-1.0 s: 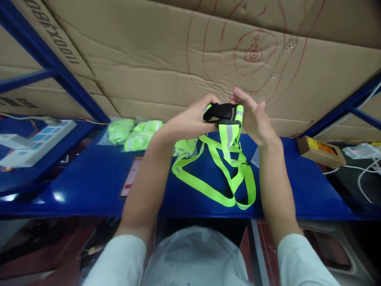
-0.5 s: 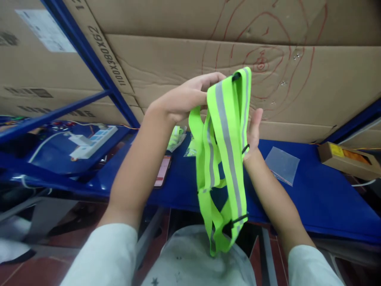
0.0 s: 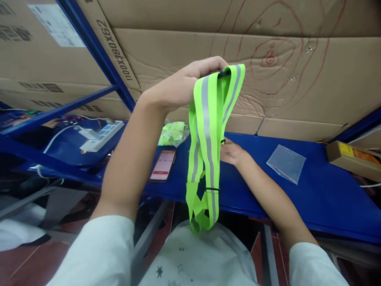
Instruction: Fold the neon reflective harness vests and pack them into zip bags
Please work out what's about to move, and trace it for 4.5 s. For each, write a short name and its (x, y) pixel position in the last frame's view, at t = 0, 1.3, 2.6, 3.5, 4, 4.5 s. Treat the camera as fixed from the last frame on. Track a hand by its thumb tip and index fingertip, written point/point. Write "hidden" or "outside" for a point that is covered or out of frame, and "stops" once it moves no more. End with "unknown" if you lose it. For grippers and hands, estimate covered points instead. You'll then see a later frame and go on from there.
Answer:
neon reflective harness vest: (208, 143) (240, 179) (259, 183) (248, 177) (246, 179) (247, 181)
left hand: (227, 83)/(230, 81) (204, 151)/(202, 139) (200, 163)/(200, 166) (201, 152)/(204, 150) (201, 149)/(202, 147) (200, 162)/(200, 161)
right hand: (216, 149)/(201, 144) (301, 235)/(277, 230) (211, 173)/(214, 170) (209, 181)/(208, 175) (217, 183)/(208, 177) (219, 181)/(220, 183)

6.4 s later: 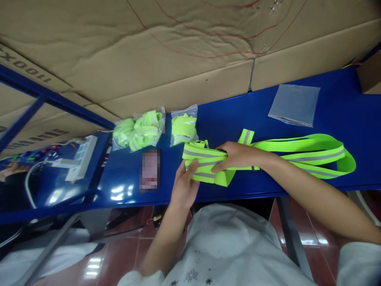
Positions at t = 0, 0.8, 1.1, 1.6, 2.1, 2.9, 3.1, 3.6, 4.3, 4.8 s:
neon reflective harness vest: (256, 157) (230, 164) (229, 169) (245, 161) (243, 169) (216, 170) (216, 178) (220, 169) (194, 172) (191, 169)
left hand: (197, 159)/(197, 151) (185, 159)/(187, 154) (183, 166)/(191, 165) (204, 163)/(205, 153) (206, 167)/(209, 161) (187, 159)/(195, 155) (193, 167)/(204, 168) (193, 159)/(199, 155) (183, 172)/(185, 161) (170, 165)/(179, 154)
right hand: (213, 173)/(214, 165) (211, 198)/(209, 185) (220, 203)/(223, 192) (203, 176)/(226, 173) (210, 195)/(222, 183) (218, 183)/(237, 181) (226, 191)/(234, 187) (205, 182)/(217, 178) (216, 196)/(214, 187) (220, 189)/(211, 176)

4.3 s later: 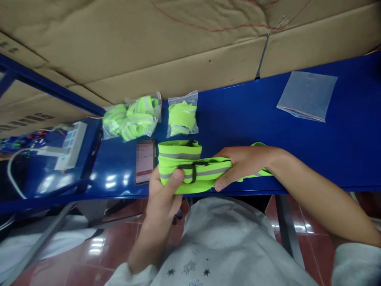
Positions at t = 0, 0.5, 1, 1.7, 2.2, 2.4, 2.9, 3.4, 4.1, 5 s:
neon reflective harness vest: (193, 168) (190, 165) (197, 172) (204, 162) (204, 164) (205, 179) (210, 166) (210, 165) (197, 153) (191, 153)
left hand: (181, 168)/(184, 155) (166, 160)/(177, 147) (166, 160)/(186, 156) (183, 156)/(201, 152) (196, 161)/(196, 151) (187, 174)/(202, 159) (195, 154)/(201, 144) (221, 184)/(210, 151) (201, 161)/(192, 139) (177, 154)/(192, 147)
right hand: (218, 196)/(215, 184) (223, 189)/(212, 173) (216, 187)/(216, 178) (199, 171)/(211, 175) (215, 183)/(225, 191) (223, 197)/(219, 208) (208, 181)/(209, 191) (206, 181)/(218, 185) (207, 174)/(205, 169) (198, 166)/(206, 145)

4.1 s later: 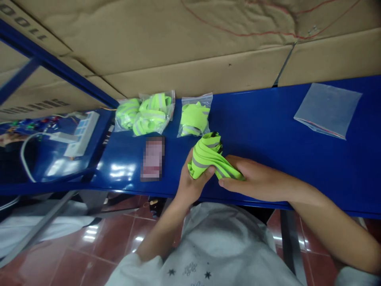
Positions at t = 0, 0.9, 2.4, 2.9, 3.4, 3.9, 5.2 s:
neon reflective harness vest: (210, 157) (204, 157) (220, 129) (237, 137) (232, 140) (231, 137) (227, 130)
clear zip bag with red seal: (328, 110) (328, 110) (329, 99) (262, 121) (265, 110) (257, 114) (240, 101)
left hand: (214, 167)/(205, 143) (191, 157)/(205, 151) (227, 137)/(218, 124) (244, 145)/(243, 134) (235, 145)/(235, 137) (233, 141)/(228, 135) (228, 130)/(228, 129)
right hand: (219, 181)/(215, 175) (210, 171)/(219, 150) (324, 121)/(322, 121) (253, 139)/(250, 139) (256, 122)/(256, 132) (259, 132)/(256, 134) (251, 141)/(247, 133)

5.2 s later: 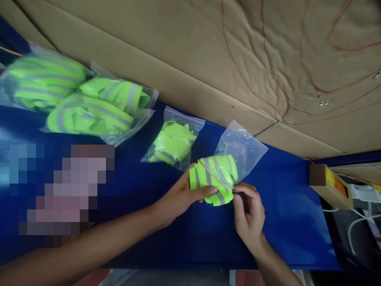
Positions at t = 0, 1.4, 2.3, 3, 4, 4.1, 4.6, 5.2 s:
neon reflective harness vest: (214, 179) (215, 175) (214, 177) (219, 176) (217, 200) (218, 202) (222, 237) (226, 239)
clear zip bag with red seal: (237, 155) (236, 173) (232, 171) (232, 174) (218, 216) (218, 219) (222, 227) (227, 231)
left hand: (220, 187)/(213, 174) (216, 186)/(213, 175) (219, 188)/(207, 178) (207, 187)/(204, 173) (226, 221)/(226, 179) (222, 210)/(227, 183) (224, 212)/(220, 212) (221, 226)/(219, 228)
right hand: (233, 196)/(233, 190) (222, 201)/(227, 202) (226, 206)/(230, 197) (212, 207)/(212, 207) (232, 195)/(230, 180) (230, 195)/(228, 181) (227, 197)/(231, 199) (225, 195)/(228, 197)

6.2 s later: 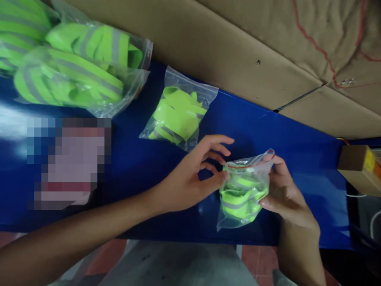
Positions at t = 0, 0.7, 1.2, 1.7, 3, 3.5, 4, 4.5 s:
neon reflective harness vest: (242, 195) (229, 222) (224, 221) (222, 217) (220, 223) (219, 230) (214, 225) (217, 218)
clear zip bag with red seal: (244, 191) (234, 213) (225, 214) (224, 211) (223, 216) (218, 226) (214, 221) (216, 212)
left hand: (230, 172)/(234, 150) (239, 197)/(232, 164) (228, 195)/(227, 178) (228, 191)/(229, 167) (231, 195)/(228, 187) (229, 191)/(226, 196) (226, 184)/(222, 191) (225, 179)/(220, 183)
right hand: (261, 199)/(263, 156) (262, 216)/(255, 201) (253, 199)/(249, 193) (268, 190)/(255, 190) (246, 187)/(239, 187) (235, 199)/(232, 192) (234, 196)/(231, 191) (237, 187)/(237, 187)

